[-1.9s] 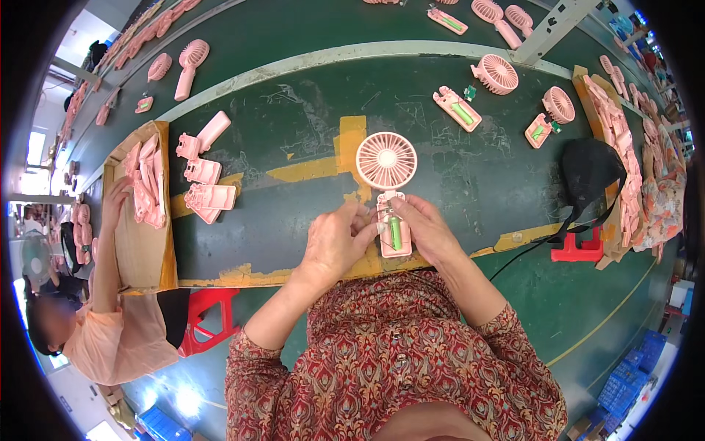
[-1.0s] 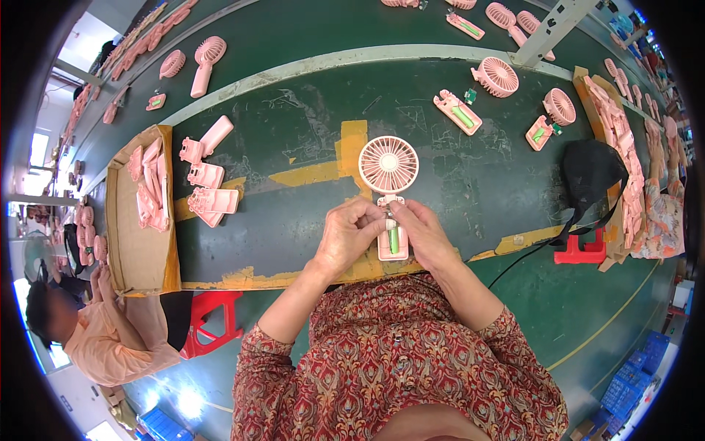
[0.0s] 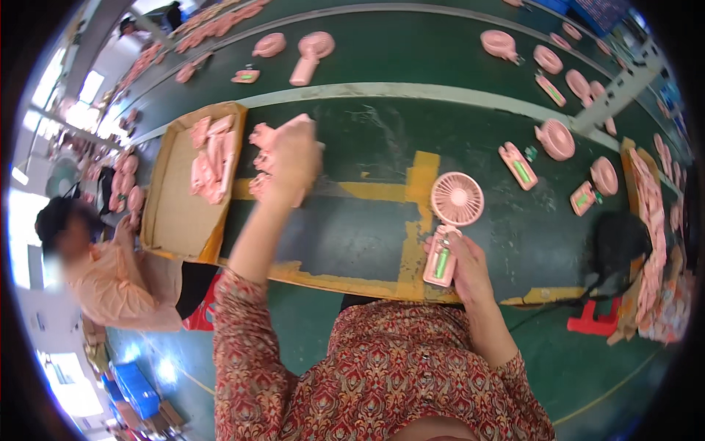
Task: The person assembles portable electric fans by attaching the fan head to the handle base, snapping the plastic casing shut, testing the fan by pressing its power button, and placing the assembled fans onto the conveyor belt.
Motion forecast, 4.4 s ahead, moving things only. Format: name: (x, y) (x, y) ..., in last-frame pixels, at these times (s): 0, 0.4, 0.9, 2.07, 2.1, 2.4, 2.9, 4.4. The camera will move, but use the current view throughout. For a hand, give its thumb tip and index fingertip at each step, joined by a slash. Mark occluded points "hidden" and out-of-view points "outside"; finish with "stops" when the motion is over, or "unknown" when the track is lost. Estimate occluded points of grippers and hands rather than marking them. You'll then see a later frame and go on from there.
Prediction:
pink handheld fan: (449, 225) (447, 221) (446, 222) (443, 224) (443, 224) (441, 223) (440, 223) (436, 230)
pink handle cover: (295, 127) (340, 143) (383, 197) (419, 239) (425, 240) (447, 249) (448, 250) (439, 257)
left hand: (317, 145)/(310, 125) (347, 146)/(332, 136) (364, 195)/(362, 192) (402, 263)/(386, 237) (410, 266)/(393, 239) (428, 275)/(419, 234) (433, 278)/(419, 240) (431, 289)/(422, 249)
right hand: (453, 233)/(439, 231) (449, 230)/(436, 229) (442, 238)/(435, 231) (439, 247)/(435, 229) (439, 248)/(435, 229) (441, 250)/(436, 225) (444, 266)/(433, 224) (439, 248)/(432, 231)

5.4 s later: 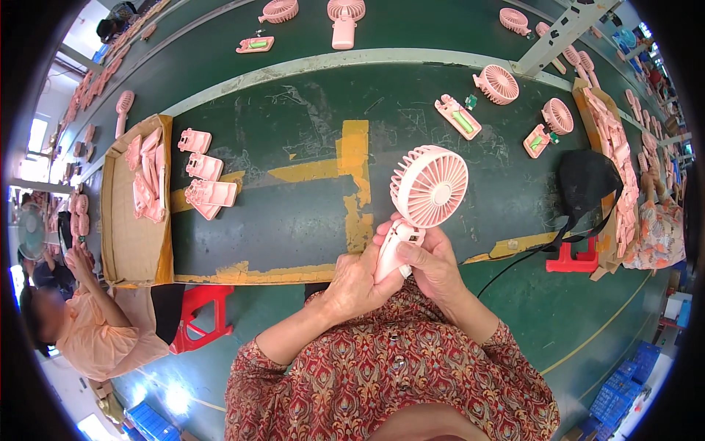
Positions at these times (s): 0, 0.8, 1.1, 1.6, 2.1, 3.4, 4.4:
pink handheld fan: (414, 215) (404, 195) (395, 192) (394, 195) (397, 197) (412, 198) (405, 196)
pink handle cover: (395, 251) (391, 227) (386, 226) (386, 229) (387, 232) (397, 236) (394, 234)
left hand: (401, 270)/(384, 246) (395, 247)/(379, 207) (389, 247)/(372, 209) (390, 254)/(374, 216) (388, 254)/(375, 215) (401, 250)/(390, 234) (393, 240)/(392, 247)
right hand: (402, 245)/(393, 216) (392, 211)/(390, 195) (398, 220)/(387, 196) (393, 232)/(387, 202) (392, 239)/(388, 203) (405, 228)/(397, 204) (399, 222)/(389, 200)

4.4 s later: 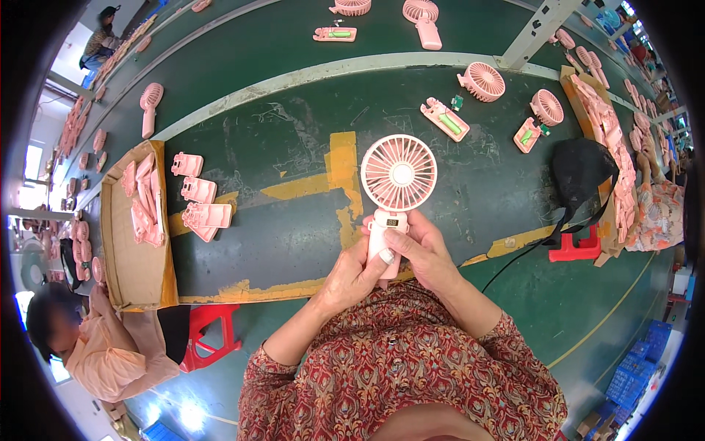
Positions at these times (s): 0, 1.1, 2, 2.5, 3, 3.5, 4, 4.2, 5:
pink handheld fan: (393, 207) (250, 45) (289, 28) stops
pink handle cover: (386, 245) (245, 62) (290, 43) stops
round pink fan head: (352, 6) (352, 6) (383, 23) (359, 143) (351, 158) (288, 180) (348, 203) (350, 203) (360, 184)
pink handle base with green battery: (335, 34) (335, 34) (387, 37) (384, 249) (371, 250) (395, 240) (388, 262) (385, 265) (390, 249)
left hand: (387, 250)/(388, 256) (247, 69)/(235, 56) (370, 57)/(378, 44) (375, 252)/(379, 221) (356, 174)/(341, 153) (293, 187)/(280, 159) (356, 212)/(331, 175) (358, 211)/(333, 179) (384, 233)/(384, 225)
right hand: (390, 233)/(379, 210) (403, 154)/(396, 149) (401, 146)/(394, 143) (421, 197)/(422, 186) (368, 246)/(389, 220) (388, 222)/(379, 224) (371, 251)/(365, 250) (370, 254)/(365, 249) (378, 228)/(374, 225)

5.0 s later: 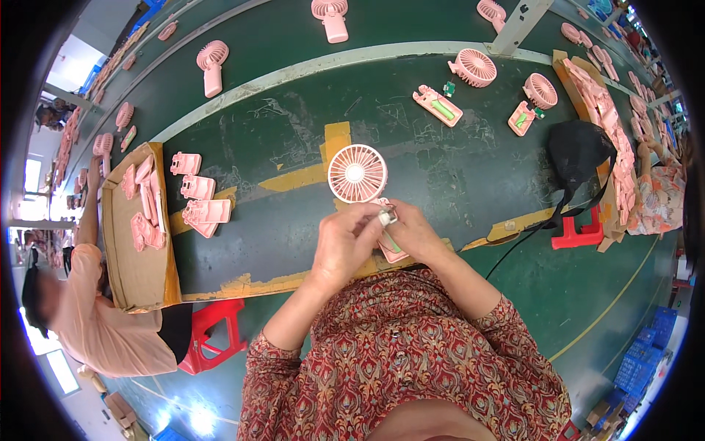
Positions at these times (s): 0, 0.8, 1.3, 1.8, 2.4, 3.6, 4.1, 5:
round pink fan head: (357, 173) (361, 170) (361, 171) (359, 172) (358, 173) (368, 166) (385, 167) (377, 164)
pink handle cover: (209, 211) (209, 211) (209, 211) (209, 211) (209, 211) (209, 211) (209, 211) (322, 219)
left hand: (383, 220)/(383, 212) (359, 220)/(359, 215) (363, 221)/(363, 217) (361, 220)/(360, 217) (369, 234)/(379, 212) (371, 227)/(369, 222) (307, 230)/(309, 213) (301, 231)/(292, 197)
right hand: (376, 216)/(373, 214) (394, 189)/(371, 209) (389, 198)/(373, 206) (387, 202)/(372, 210) (381, 225)/(368, 212) (379, 202)/(373, 210) (392, 202)/(382, 206) (384, 201)/(373, 206)

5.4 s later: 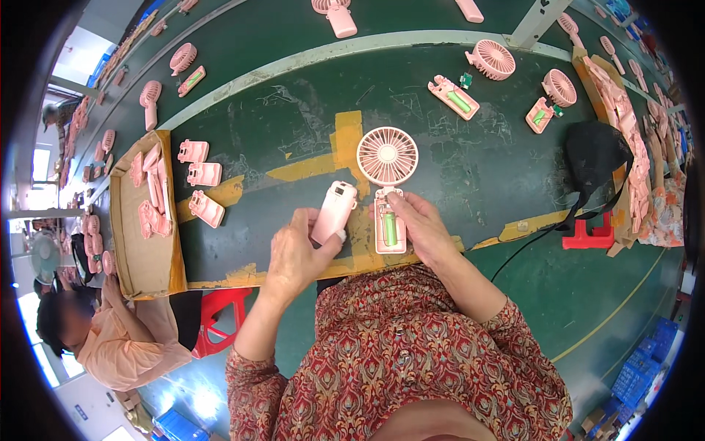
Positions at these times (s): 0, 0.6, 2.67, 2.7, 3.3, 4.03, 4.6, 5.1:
round pink fan head: (387, 155) (388, 155) (381, 157) (380, 157) (380, 161) (412, 158) (419, 163) (405, 146)
pink handle cover: (334, 214) (351, 221) (380, 224) (380, 225) (380, 229) (391, 228) (393, 232) (392, 216)
left hand: (336, 240)/(320, 217) (359, 246)/(333, 213) (385, 250)/(364, 215) (385, 250)/(364, 215) (390, 257)/(370, 219) (397, 246)/(385, 230) (400, 251)/(384, 234) (396, 232)/(396, 231)
right hand: (393, 195)/(380, 198) (375, 215)/(378, 199) (394, 225)/(372, 195) (394, 225)/(372, 195) (384, 214)/(376, 199) (397, 217)/(387, 192) (398, 218)/(394, 198) (395, 202)/(388, 184)

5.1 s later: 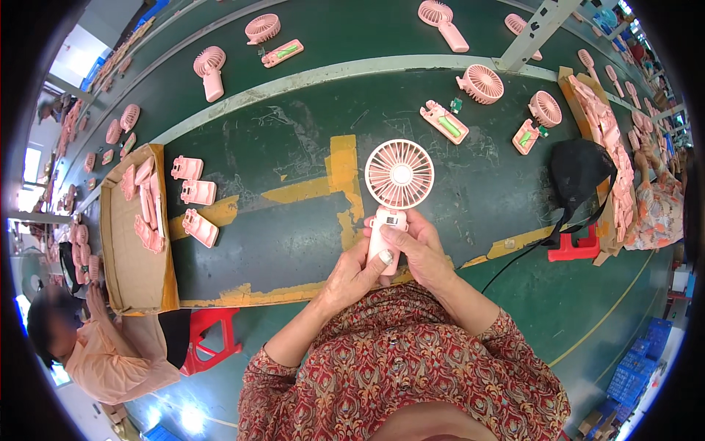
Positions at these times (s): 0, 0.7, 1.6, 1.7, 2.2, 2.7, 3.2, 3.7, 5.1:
round pink fan head: (399, 174) (229, 66) (198, 61) stops
pink handle base with green battery: (387, 241) (211, 108) (191, 92) stops
pink handle cover: (386, 240) (211, 108) (191, 92) stops
round pink fan head: (262, 29) (262, 29) (262, 29) (293, 30) (339, 148) (342, 173) (317, 229) (349, 214) (371, 188)
pink handle base with green battery: (282, 53) (282, 53) (324, 41) (328, 49) (394, 233) (389, 249) (404, 240) (393, 265) (393, 251)
left hand: (388, 255)/(387, 253) (214, 118)/(207, 116) (311, 54)/(317, 41) (310, 62)/(322, 44) (381, 250)/(394, 221) (344, 189)/(328, 160) (319, 246)/(316, 182) (357, 218)/(330, 177) (363, 242)/(363, 237)
right hand: (388, 227)/(380, 208) (359, 176)/(354, 168) (360, 183)/(354, 179) (363, 182)/(357, 176) (412, 199)/(410, 179) (381, 256)/(390, 235) (404, 213)/(386, 231) (376, 260)/(368, 251) (398, 215)/(377, 223)

